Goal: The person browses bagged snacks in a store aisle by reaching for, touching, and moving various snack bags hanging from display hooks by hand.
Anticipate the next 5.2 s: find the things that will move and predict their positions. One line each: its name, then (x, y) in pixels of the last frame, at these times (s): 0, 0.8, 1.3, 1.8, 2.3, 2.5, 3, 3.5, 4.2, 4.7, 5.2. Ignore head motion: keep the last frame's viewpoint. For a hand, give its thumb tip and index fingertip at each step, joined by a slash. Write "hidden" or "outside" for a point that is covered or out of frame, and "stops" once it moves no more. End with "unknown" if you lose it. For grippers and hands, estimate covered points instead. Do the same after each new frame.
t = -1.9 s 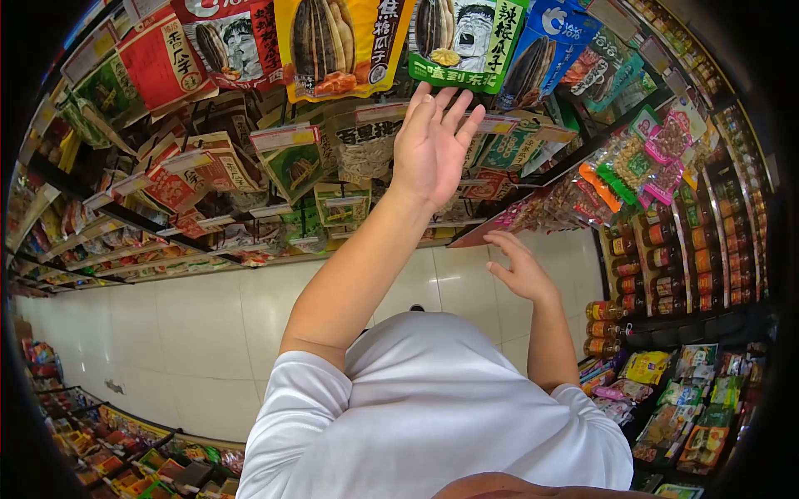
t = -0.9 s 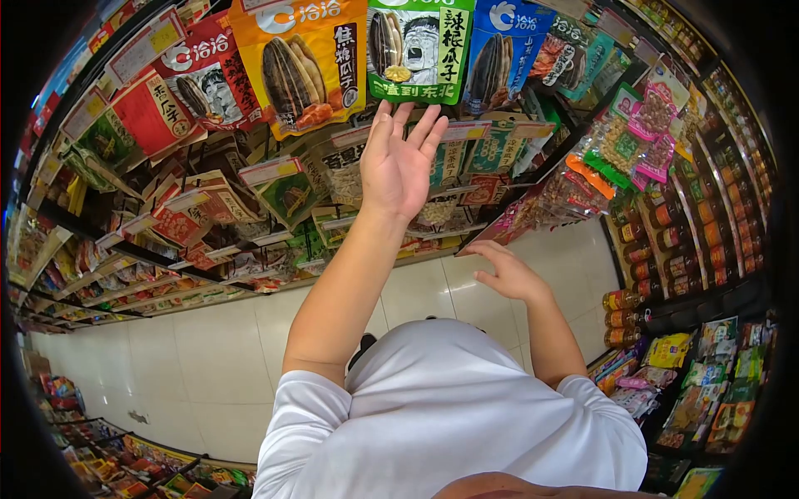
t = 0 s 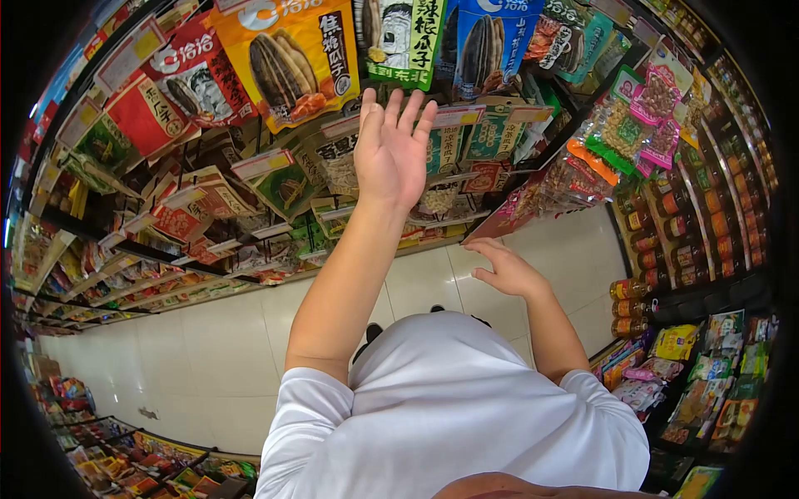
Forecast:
green and white sunflower seed bag with cartoon face: (399, 34) (423, 14) stops
black sunflower seed bag with red food picture: (552, 37) (552, 37) (552, 37) (550, 34) (587, 50) (587, 51) (589, 54) (604, 57) (570, 43) (521, 17) (530, 24)
left hand: (375, 101)/(378, 86) (527, 130)/(533, 123) (574, 99)/(548, 67) (564, 108)/(542, 78) (580, 100)/(558, 73) (576, 97)/(552, 69) (586, 112)/(558, 78) (583, 122)/(564, 83) (578, 111)/(557, 79) (575, 106)/(557, 77) (575, 104)/(556, 77)
right hand: (478, 273)/(470, 248) (494, 262)/(488, 238) (557, 195)/(557, 163) (553, 86)/(554, 67) (593, 94)/(597, 73) (593, 100)/(597, 77) (591, 105)/(598, 81) (590, 117)/(610, 92) (578, 82)/(571, 72) (553, 19)/(547, 21) (554, 38)/(552, 28)

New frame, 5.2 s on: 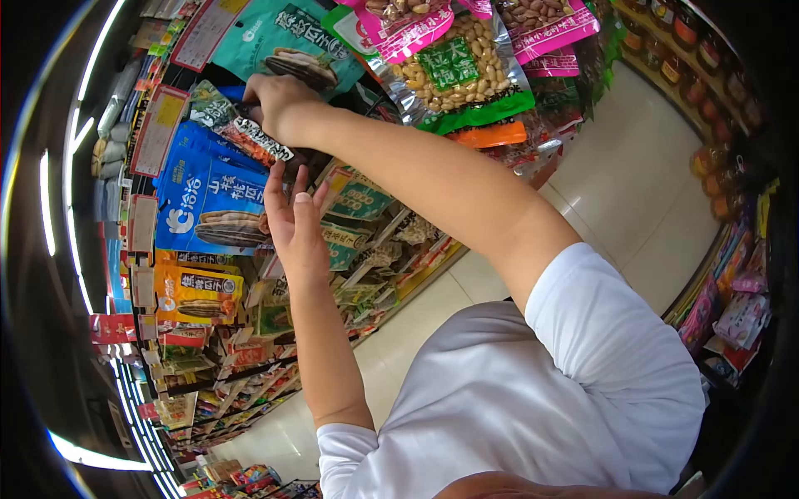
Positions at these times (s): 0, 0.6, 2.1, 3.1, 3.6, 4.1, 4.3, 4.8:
teal sunflower seed bag: (293, 50) (293, 50) (284, 78) (280, 71) (278, 74) stops
left hand: (300, 189)/(282, 164) (308, 192)/(283, 162) (424, 272)/(431, 249) (476, 292)/(486, 279) (475, 294)/(485, 279) (473, 299)/(482, 284) stops
right hand: (259, 111)/(253, 99) (305, 133)/(292, 98) (320, 144)/(323, 107) (335, 133)/(342, 91) (333, 138)/(342, 92) (331, 143)/(337, 99) (329, 148)/(337, 102) (332, 155)/(337, 106)

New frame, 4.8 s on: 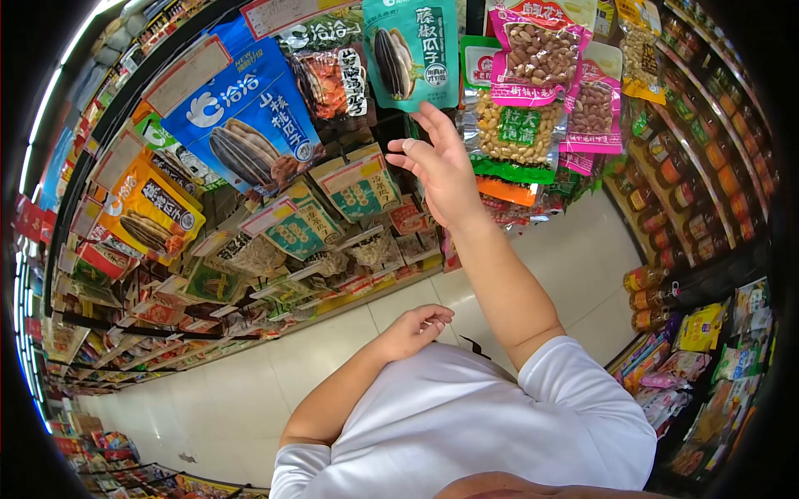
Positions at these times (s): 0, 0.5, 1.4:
right hand: (410, 140)/(422, 105) (410, 141)/(420, 107) (412, 159)/(401, 140)

